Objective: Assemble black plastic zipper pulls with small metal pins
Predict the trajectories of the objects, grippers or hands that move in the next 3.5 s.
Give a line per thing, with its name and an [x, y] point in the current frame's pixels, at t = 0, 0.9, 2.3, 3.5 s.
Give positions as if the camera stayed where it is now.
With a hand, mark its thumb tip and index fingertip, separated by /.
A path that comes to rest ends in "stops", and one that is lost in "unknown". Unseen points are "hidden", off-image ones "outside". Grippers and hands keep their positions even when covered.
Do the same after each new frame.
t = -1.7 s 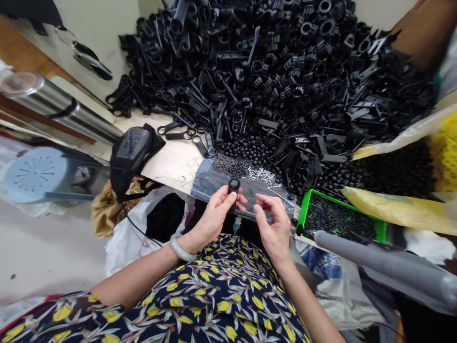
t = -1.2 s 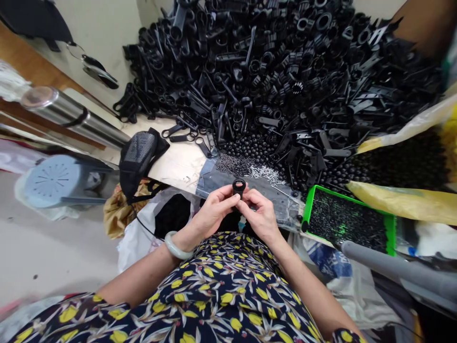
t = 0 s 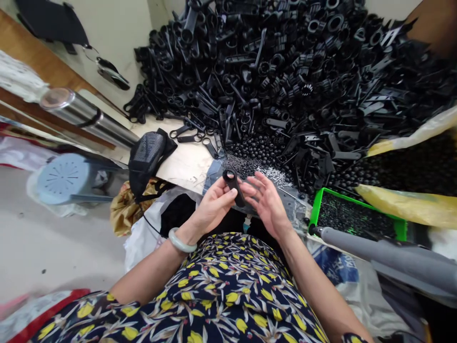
left hand: [240, 192]/[241, 182] [266, 161]/[264, 163] [254, 198]/[258, 195] [256, 196]/[257, 197]
right hand: [260, 188]/[251, 173] [251, 196]/[251, 193] [264, 178]/[265, 180] [260, 197]/[258, 198]

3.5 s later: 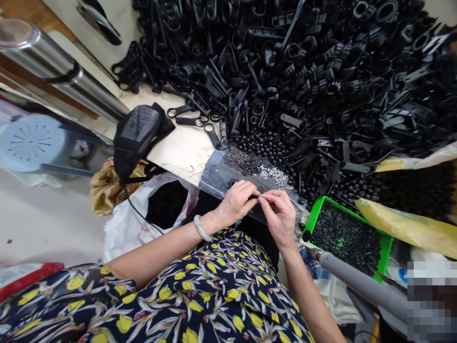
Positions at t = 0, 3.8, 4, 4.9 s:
left hand: [258, 197]/[258, 198] [227, 152]/[232, 150] [228, 133]/[235, 130] [230, 129]/[229, 120]
right hand: [263, 200]/[260, 200] [275, 215]/[274, 207] [241, 188]/[235, 186] [286, 103]/[283, 101]

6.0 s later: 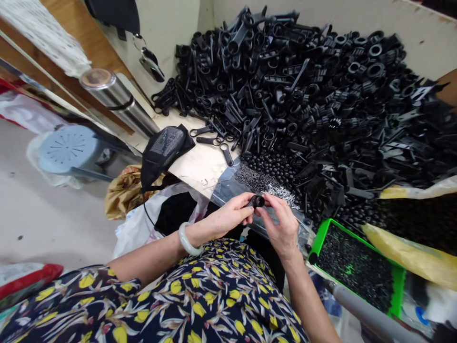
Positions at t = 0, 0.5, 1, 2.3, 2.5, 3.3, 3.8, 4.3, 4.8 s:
black plastic ring-ended zipper pull: [255, 202] [246, 208] [247, 216] [226, 231] [224, 240] [226, 201] [215, 194] [238, 192] [240, 198]
left hand: [258, 211]/[263, 203] [254, 215]/[259, 209] [249, 222]/[259, 216] [233, 222]/[238, 222] [233, 234]/[238, 237] [237, 208]/[234, 204] [229, 195]/[222, 192] [237, 194]/[240, 194] [259, 194]/[250, 199]
right hand: [262, 209]/[263, 196] [259, 217]/[253, 204] [257, 224]/[252, 211] [238, 227]/[234, 216] [238, 232]/[231, 223] [246, 189]/[248, 192] [244, 198]/[241, 194] [250, 202]/[247, 202] [266, 200]/[264, 198]

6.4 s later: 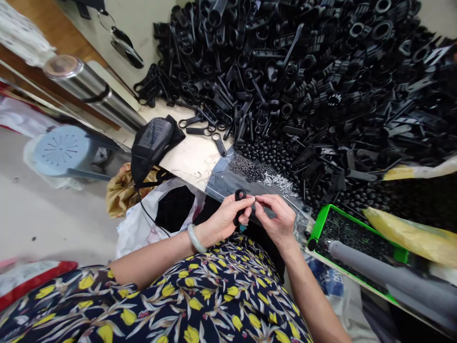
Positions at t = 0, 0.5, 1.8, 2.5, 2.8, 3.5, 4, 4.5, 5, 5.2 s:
black plastic ring-ended zipper pull: [239, 203] [242, 202] [245, 211] [245, 209] [244, 208] [245, 205] stops
left hand: [258, 199]/[254, 203] [260, 199]/[260, 204] [252, 220]/[252, 212] [251, 217]/[252, 213] [249, 215]/[249, 214] [249, 211]/[251, 210] [249, 207]/[252, 209] [250, 209]/[253, 210] stops
right hand: [257, 204]/[255, 200] [262, 207]/[260, 201] [252, 216]/[249, 214] stops

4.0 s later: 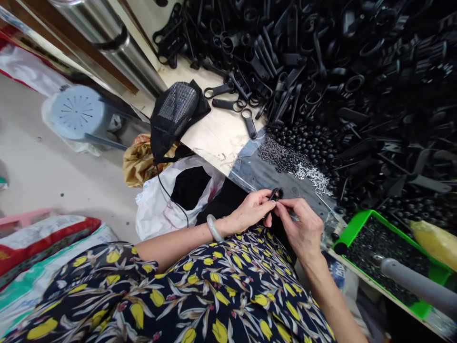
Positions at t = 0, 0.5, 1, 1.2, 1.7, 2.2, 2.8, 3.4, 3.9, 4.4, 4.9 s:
black plastic ring-ended zipper pull: [273, 197] [274, 198] [274, 198] [274, 198] [274, 197] [274, 198] [274, 199] [274, 197] [276, 199] [276, 203] [280, 187]
left hand: [282, 203]/[283, 204] [280, 204]/[281, 205] [277, 205]/[281, 207] [277, 205]/[282, 205] [277, 205]/[281, 206] [275, 212]/[282, 203] [275, 211]/[282, 200] [275, 212]/[282, 200] [278, 216]/[284, 203] [284, 217]/[281, 202] [285, 203]/[288, 186]
right hand: [279, 206]/[278, 205] [281, 206]/[279, 204] [280, 208]/[277, 205] [279, 208]/[277, 205] [279, 208]/[276, 204] [280, 207]/[278, 205] [282, 204]/[284, 210] [282, 205]/[281, 204] [280, 216]/[274, 205] [338, 200]/[334, 194] [315, 203]/[311, 201]

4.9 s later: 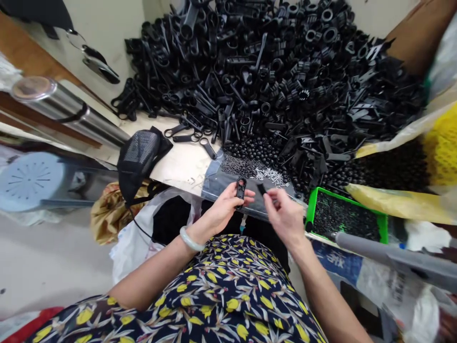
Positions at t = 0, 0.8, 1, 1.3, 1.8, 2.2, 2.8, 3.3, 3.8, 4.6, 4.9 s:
black plastic ring-ended zipper pull: [241, 190] [242, 187] [244, 188] [245, 188] [247, 193] [247, 195] [248, 202] [231, 190] [229, 198] [229, 203] [233, 202]
flat black plastic cover piece: [262, 190] [250, 199] [251, 199] [249, 201] hidden hidden hidden hidden hidden hidden hidden
left hand: [247, 201]/[248, 187] [252, 189]/[247, 186] [253, 189]/[248, 188] [255, 189]/[251, 189] [254, 198]/[255, 194] [250, 205]/[254, 198] [248, 215]/[253, 204] [237, 189]/[238, 181] [238, 199]/[238, 198] [245, 208]/[249, 205] [240, 189]/[246, 191]
right hand: [271, 194]/[270, 193] [249, 201]/[248, 193] [250, 202]/[250, 193] [247, 206]/[248, 195] [248, 197]/[247, 189] [248, 200]/[245, 193] [241, 209]/[235, 197] [228, 209]/[231, 200] [227, 212]/[234, 223] [229, 216]/[231, 227] [235, 203]/[224, 214]

